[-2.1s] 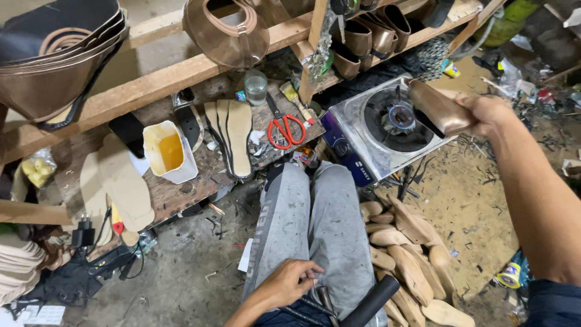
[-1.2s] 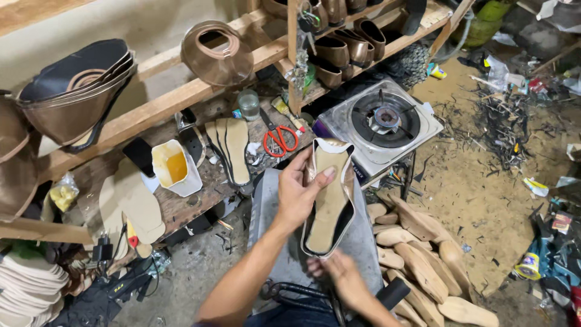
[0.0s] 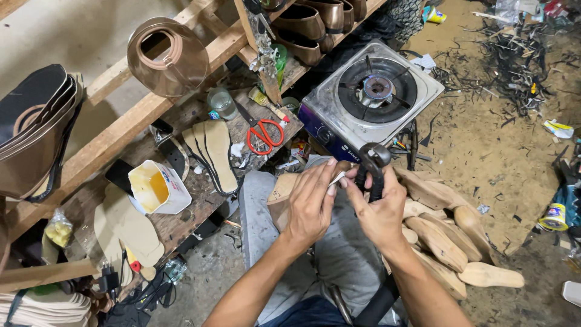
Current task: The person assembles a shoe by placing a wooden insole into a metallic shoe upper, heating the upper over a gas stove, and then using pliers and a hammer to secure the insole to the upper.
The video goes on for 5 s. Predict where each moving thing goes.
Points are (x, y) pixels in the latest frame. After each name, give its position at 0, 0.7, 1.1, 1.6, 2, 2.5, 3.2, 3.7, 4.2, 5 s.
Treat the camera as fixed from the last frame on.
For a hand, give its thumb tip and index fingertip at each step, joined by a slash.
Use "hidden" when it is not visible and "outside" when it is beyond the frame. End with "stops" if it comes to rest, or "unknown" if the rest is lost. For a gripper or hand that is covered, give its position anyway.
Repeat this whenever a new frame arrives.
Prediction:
black lasting pliers: (372, 171) (369, 205) (375, 199) (365, 195) (390, 198) (355, 184) (373, 192) (382, 195) (353, 186) (350, 177)
left hand: (331, 185)/(330, 158) (331, 185)/(332, 156) (333, 188)/(333, 162) (335, 188)/(335, 152) (340, 192)/(342, 160) (337, 184)/(332, 148) (336, 184)/(344, 156) (336, 190)/(346, 160) (334, 184)/(329, 146) (331, 170)/(336, 138)
right hand: (343, 181)/(357, 168) (371, 219)/(370, 219) (376, 210)/(370, 213) (353, 204)/(348, 210) (372, 208)/(370, 207) (347, 199)/(351, 199) (363, 202)/(365, 204) (375, 200)/(368, 202) (348, 196)/(345, 199) (360, 188)/(360, 177)

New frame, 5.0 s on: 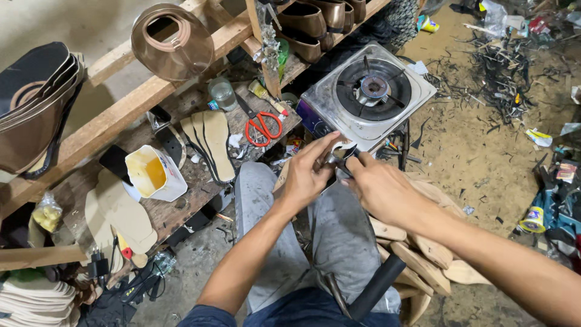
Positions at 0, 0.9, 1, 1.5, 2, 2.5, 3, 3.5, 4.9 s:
bronze shoe upper on wooden last: (313, 171) (309, 170) (310, 169) (312, 171) (313, 181) (314, 177) (315, 179) (316, 182) (318, 192)
black lasting pliers: (350, 165) (353, 138) (354, 133) (367, 164) (358, 165) (359, 166) (357, 169) (356, 171) (356, 181)
left hand: (328, 164)/(335, 132) (333, 161)/(332, 134) (332, 162)/(332, 134) (324, 166)/(336, 133) (326, 161)/(333, 135) (327, 160)/(333, 136) (327, 158)/(333, 142) (330, 158)/(338, 143) (332, 165)/(341, 155)
right hand: (356, 182)/(357, 171) (339, 149)/(348, 142) (343, 150)/(351, 144) (361, 181)/(360, 171) (361, 179)/(364, 170) (362, 179)/(363, 171) (360, 180)/(362, 175) (360, 182)/(362, 175) (348, 191)/(352, 188)

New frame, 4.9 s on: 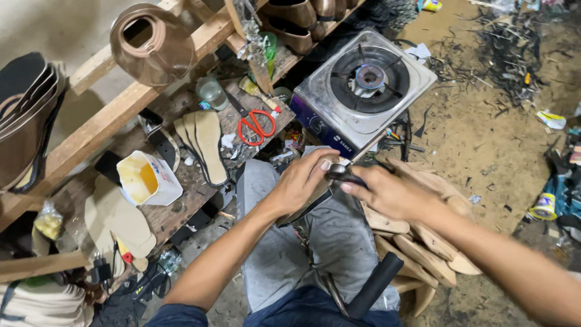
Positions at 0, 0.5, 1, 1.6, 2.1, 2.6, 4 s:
bronze shoe upper on wooden last: (312, 191) (310, 192) (313, 192) (311, 216) (315, 216) (316, 227) (314, 230)
black lasting pliers: (352, 177) (347, 186) (320, 292) (316, 299) stops
black-handled cobbler's hammer: (369, 291) (369, 291) (369, 291) (408, 312) (399, 228) (342, 196) (330, 209)
left hand: (325, 162)/(335, 151) (331, 166)/(341, 160) (328, 173)/(340, 145) (305, 179)/(315, 172) (319, 192)/(323, 173) (317, 190)/(318, 172) (286, 166)/(321, 170)
right hand: (344, 188)/(349, 184) (341, 197)/(345, 185) (340, 310)/(331, 284) (437, 308)/(407, 294) (360, 231)/(356, 208) (339, 215)/(342, 206) (336, 229)/(343, 211)

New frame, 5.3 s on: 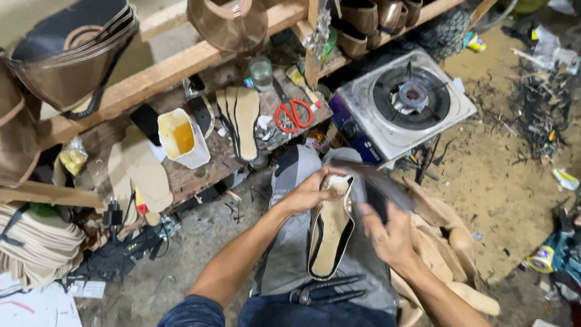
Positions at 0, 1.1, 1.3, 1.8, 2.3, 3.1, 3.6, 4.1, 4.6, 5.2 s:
bronze shoe upper on wooden last: (330, 225) (330, 227) (328, 229) (337, 179) (322, 156) (316, 141) (310, 138) (396, 181) (457, 86) (447, 100)
black-handled cobbler's hammer: (376, 191) (367, 195) (349, 204) (453, 185) (397, 168) (339, 157) (351, 284) (359, 279) stops
left hand: (338, 196)/(344, 175) (335, 195)/(342, 174) (336, 197)/(344, 176) (343, 190)/(342, 164) (347, 164)/(345, 135) (319, 133)/(315, 102) (303, 119)/(304, 104) (347, 152)/(362, 139) (325, 190)/(335, 178) (324, 192)/(334, 180)
right hand: (365, 201)/(368, 189) (359, 210)/(361, 200) (348, 209)/(357, 201) (422, 194)/(424, 182) (394, 195)/(397, 181) (344, 176)/(351, 170) (372, 279)/(369, 267) (428, 209)/(383, 193) (468, 104)/(444, 85) (445, 96)/(456, 71)

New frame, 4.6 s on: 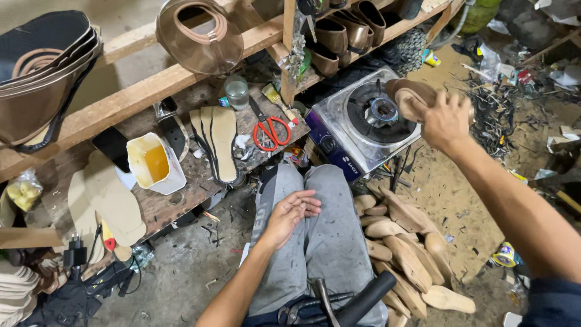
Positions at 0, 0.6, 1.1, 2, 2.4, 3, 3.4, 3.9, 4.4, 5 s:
bronze shoe upper on wooden last: (419, 102) (412, 114) (384, 133) (310, 163) (306, 165) (294, 173) (295, 173) (307, 185) (320, 189) (306, 179)
black lasting pliers: (310, 309) (310, 309) (310, 309) (289, 319) (341, 221) (326, 143) (327, 143) (339, 208) (353, 196) (331, 183)
left hand: (305, 206)/(313, 194) (304, 209)/(313, 195) (303, 191)/(311, 176) (318, 163)/(307, 138) (313, 165)/(290, 127) (296, 165)/(284, 144) (291, 165)/(285, 144) (314, 190)/(311, 158) (323, 202)/(327, 169) (308, 180)/(309, 154)
right hand: (430, 118)/(408, 100) (410, 111)/(417, 88) (397, 143)/(402, 129) outside/(299, 318) (323, 239)/(342, 233) (304, 159)/(312, 144) (304, 160)/(318, 154) (341, 226)/(326, 213) (366, 221)/(362, 198) (326, 198)/(338, 189)

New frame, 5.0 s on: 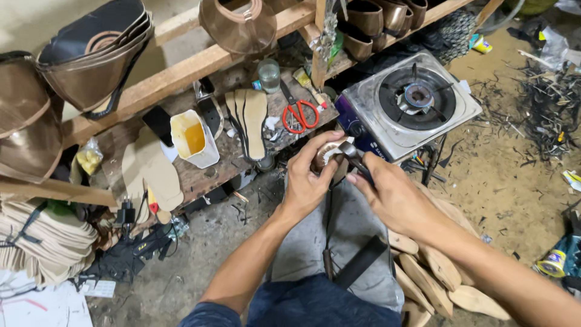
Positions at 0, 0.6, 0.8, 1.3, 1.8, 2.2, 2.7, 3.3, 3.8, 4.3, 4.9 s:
bronze shoe upper on wooden last: (332, 159) (330, 160) (329, 162) (332, 169) (327, 168) (330, 171) (323, 173) (318, 170) (330, 177) (325, 176) (324, 177)
black lasting pliers: (357, 162) (351, 168) (350, 171) (358, 187) (345, 183) (348, 182) (336, 187) (347, 163) (346, 212) (338, 192) (334, 191)
left hand: (335, 161)/(337, 134) (333, 167)/(336, 137) (327, 161)/(341, 137) (328, 167)/(326, 123) (324, 165)/(316, 118) (321, 174)/(320, 122) (312, 169)/(311, 122) (309, 172)/(309, 124) (320, 182)/(321, 133) (315, 178)/(310, 131) (314, 177)/(314, 131)
right hand: (352, 179)/(364, 171) (350, 179)/(365, 168) (349, 184)/(365, 176) (348, 201)/(352, 195) (342, 191)/(353, 179) (364, 202)/(364, 186) (350, 214)/(349, 202) (331, 169)/(344, 161) (339, 230)/(325, 216) (334, 203)/(345, 188) (338, 206)/(347, 193)

